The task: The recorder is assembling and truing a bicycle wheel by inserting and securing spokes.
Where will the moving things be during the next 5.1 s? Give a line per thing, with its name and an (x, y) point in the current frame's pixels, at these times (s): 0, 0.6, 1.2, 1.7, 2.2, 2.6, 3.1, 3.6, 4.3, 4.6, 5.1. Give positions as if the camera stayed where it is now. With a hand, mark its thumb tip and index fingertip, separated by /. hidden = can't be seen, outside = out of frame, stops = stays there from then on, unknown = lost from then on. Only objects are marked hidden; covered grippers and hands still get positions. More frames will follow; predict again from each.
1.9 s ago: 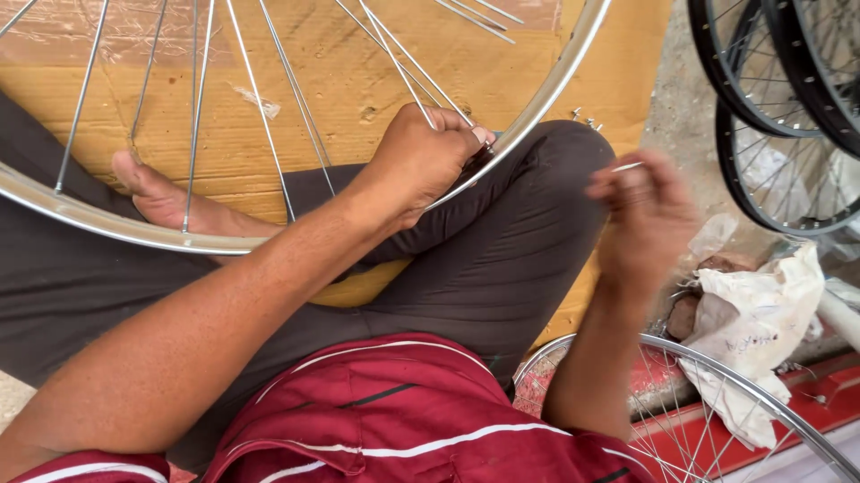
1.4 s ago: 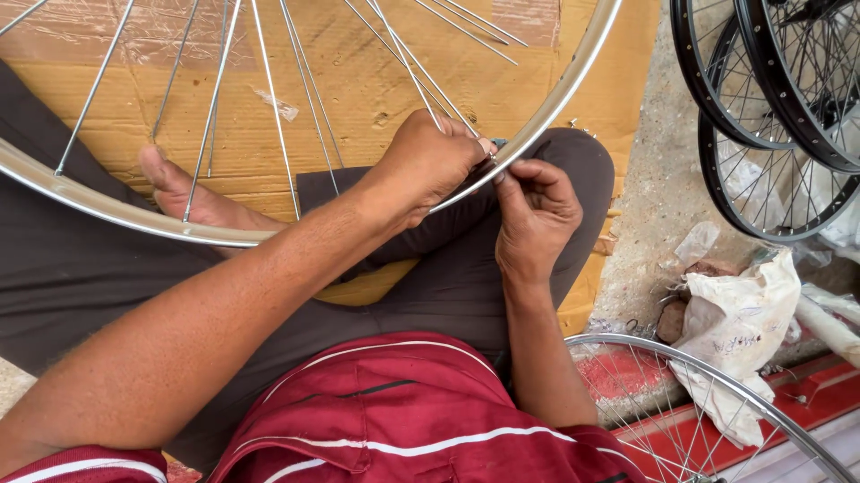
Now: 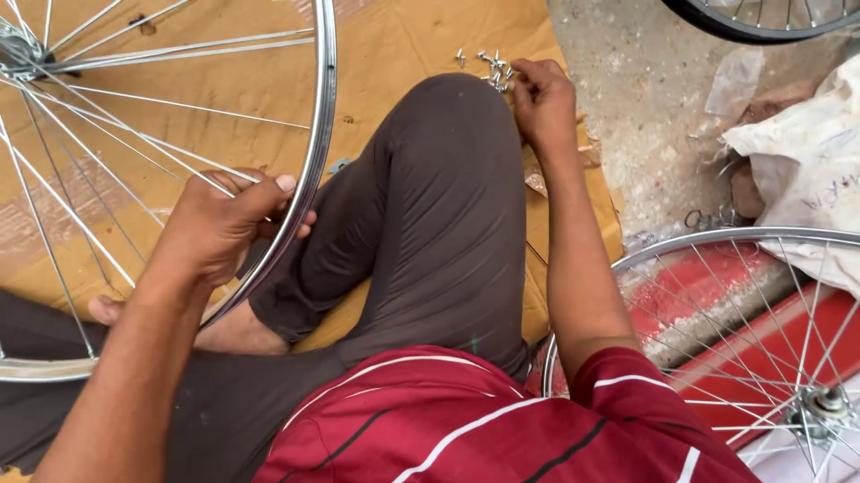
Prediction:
silver spoked bicycle wheel: (134, 141) (106, 152) (87, 191) (93, 209) (69, 207) (59, 199) outside outside outside outside outside
small silver spoke nipple: hidden (505, 80) hidden hidden (288, 234) (288, 218) hidden hidden hidden hidden hidden
left hand: (292, 183)/(302, 192) (273, 186)/(285, 194) (261, 202)/(280, 221) (263, 181)/(290, 191) (258, 186)/(280, 204) (261, 183)/(285, 203) (283, 199)/(279, 208) (265, 216)/(272, 207) (282, 239)/(285, 232) (260, 283)/(266, 259) (46, 195)/(35, 167)
right hand: (515, 80)/(516, 62) (513, 77)/(512, 71) (503, 74)/(507, 69) (512, 79)/(500, 72) (290, 230)/(294, 226) (291, 221)/(292, 215) (296, 227)/(294, 214) (298, 228)/(295, 215) (307, 248)/(299, 239) (320, 248)/(282, 237) (206, 337)/(186, 313)

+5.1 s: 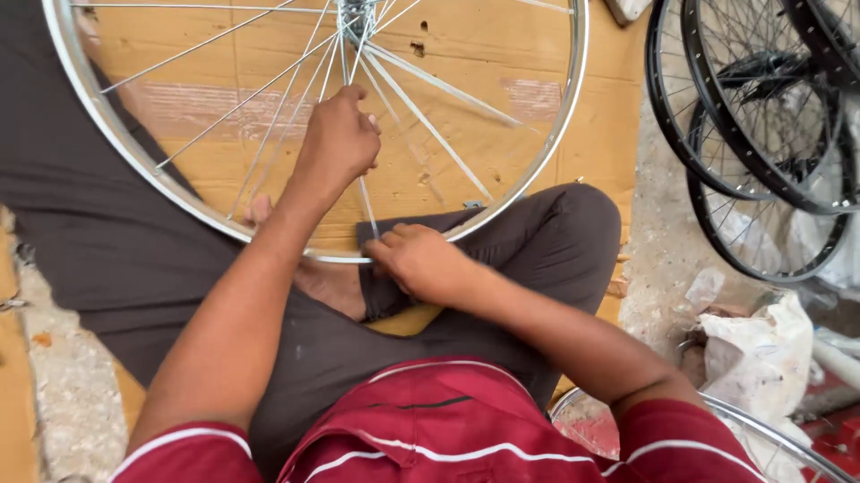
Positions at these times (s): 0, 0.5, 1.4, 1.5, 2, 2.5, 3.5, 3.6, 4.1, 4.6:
silver spoked bicycle wheel: (336, 60) (324, 57) (336, 50) (336, 75) (365, 170) (387, 159) (385, 148) (394, 145) (450, 120) (443, 99)
small silver spoke nipple: hidden hidden hidden hidden hidden (638, 220) (537, 210) hidden hidden hidden
left hand: (371, 121)/(366, 100) (367, 85)/(371, 92) (426, 136)/(432, 130) (444, 171)/(451, 162) (473, 201)/(479, 192) (514, 197)/(517, 198) (529, 200)/(532, 196) (533, 203)/(531, 204) (527, 196)/(515, 205) (508, 196)/(497, 203)
right hand: (384, 275)/(376, 250) (399, 97)/(403, 116) (457, 252)/(459, 224) (598, 200)/(587, 199) (604, 203)/(606, 196) (665, 203)/(665, 195) (535, 210)/(541, 206) (541, 211)/(547, 204) (633, 215)/(641, 208) (618, 195)/(623, 190)

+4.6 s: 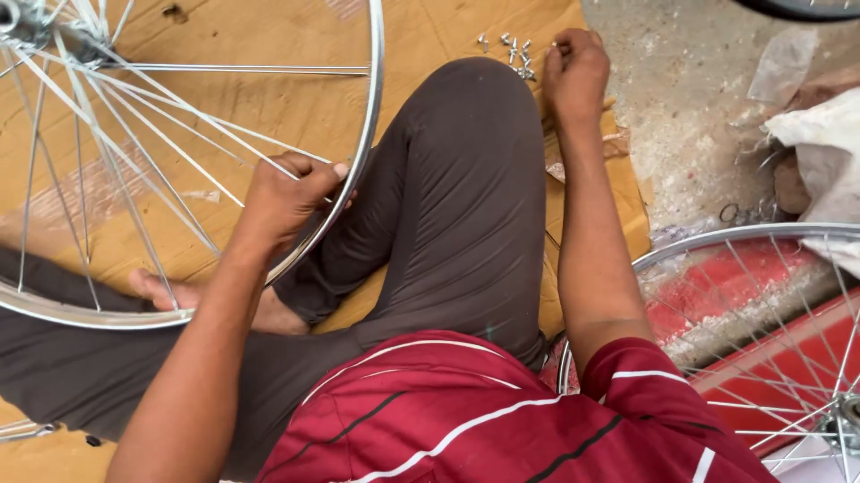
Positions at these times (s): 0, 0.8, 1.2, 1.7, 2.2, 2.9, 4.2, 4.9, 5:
silver spoked bicycle wheel: (155, 121) (39, 89) (27, 130) (30, 140) (19, 117) (176, 193) (187, 194) (172, 192) (169, 190)
small silver spoke nipple: (554, 46) (402, 182) (401, 204) (386, 245) (376, 241) (362, 236) (346, 210) stops
left hand: (343, 170)/(346, 180) (343, 190)/(349, 198) (340, 209)/(346, 220) (341, 212)/(350, 214) (282, 207)/(275, 198) (305, 174)/(316, 178) (297, 171)/(308, 170) stops
right hand: (557, 50)/(560, 39) (387, 192)/(382, 158) (384, 210)/(382, 179) (363, 257)/(359, 212) (359, 226)/(357, 186) (370, 234)/(359, 218) (344, 211)/(346, 204) stops

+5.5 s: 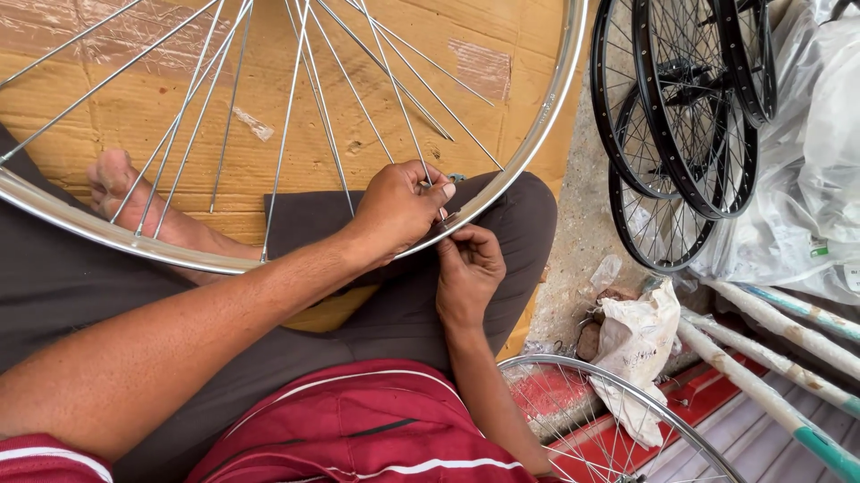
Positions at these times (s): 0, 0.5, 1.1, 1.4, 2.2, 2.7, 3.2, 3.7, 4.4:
silver spoked bicycle wheel: (269, 101) (273, 93) (274, 84) (261, 64) (276, 29) outside outside outside outside
left hand: (452, 188)/(449, 189) (453, 192)/(451, 194) (445, 223)/(441, 213) (455, 220)/(436, 213) (457, 232)/(436, 230) (437, 245)/(412, 237) (349, 261)/(331, 247) (316, 84)/(330, 83) (319, 15)/(327, 40)
right hand: (442, 235)/(454, 233) (451, 232)/(464, 228) (451, 230)/(457, 221) (447, 234)/(450, 225) (440, 244)/(444, 238) (442, 282)/(446, 271) (433, 272)/(414, 246) (455, 51)/(471, 28) outside

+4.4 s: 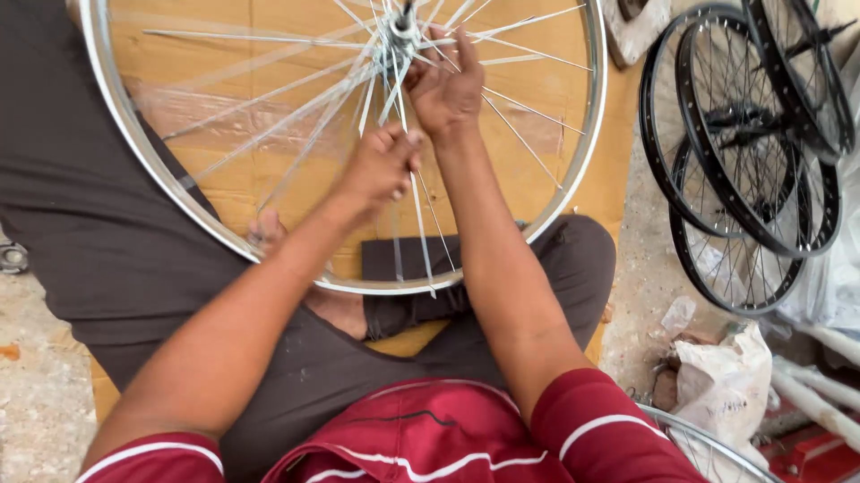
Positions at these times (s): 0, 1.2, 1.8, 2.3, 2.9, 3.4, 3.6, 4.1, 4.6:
silver spoked bicycle wheel: (370, 81) (368, 120) (377, 135) (454, 161) (420, 181) (411, 186) stops
small silver spoke nipple: hidden hidden hidden hidden (594, 230) (570, 246) (556, 254) (543, 250) (544, 248)
left hand: (419, 137)/(423, 151) (419, 139)/(426, 152) (422, 129)/(426, 144) (529, 237)/(531, 229) (525, 225)/(527, 225) (531, 229)/(533, 228) (535, 231)/(538, 230) (534, 233)/(537, 231) (533, 236)/(531, 229)
right hand: (456, 27)/(423, 20) (480, 136)/(466, 131) (384, 277)/(392, 255) (636, 246)/(641, 235) (592, 237)/(597, 230) (642, 242)/(638, 231) (560, 263)/(563, 254) (547, 256)/(560, 253) (547, 253)/(550, 248)

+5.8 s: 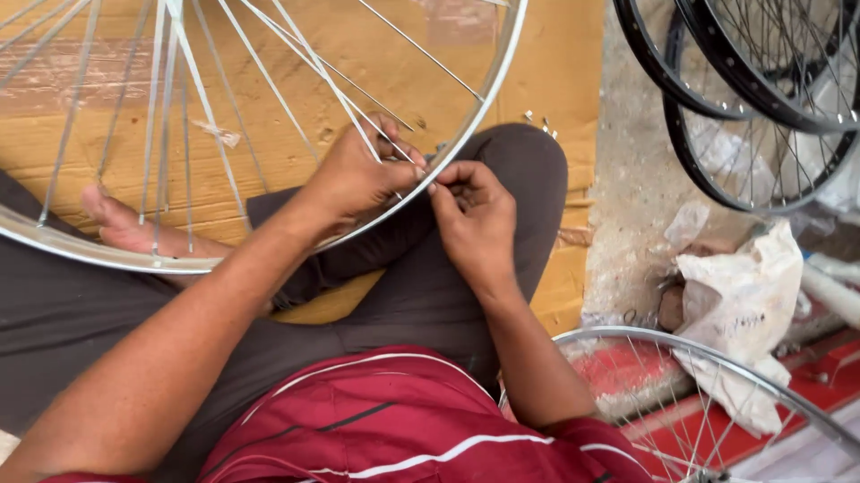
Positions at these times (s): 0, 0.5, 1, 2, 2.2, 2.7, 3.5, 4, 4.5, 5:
silver spoked bicycle wheel: (228, 101) (229, 99) (227, 83) (234, 94) (241, 88) (280, 60) (256, 75) (237, 105) (231, 121) (227, 115)
small silver spoke nipple: hidden hidden hidden hidden hidden hidden (552, 122) (493, 160) (412, 211) (408, 208)
left hand: (419, 175)/(402, 144) (426, 176)/(409, 143) (424, 166)/(408, 140) (428, 166)/(403, 143) (429, 166)/(401, 145) (425, 156)/(402, 130) (432, 140)/(405, 112) (380, 180)/(377, 178) (394, 160)/(386, 162) (389, 161)/(381, 163)
right hand: (432, 184)/(439, 175) (439, 191)/(440, 186) (501, 50)/(533, 6) (496, 58)/(517, 9) (500, 54)/(513, 11) (581, 128)/(581, 122) (555, 125)/(557, 123) (547, 171)/(540, 183) (411, 213)/(424, 215) (408, 209)/(420, 216)

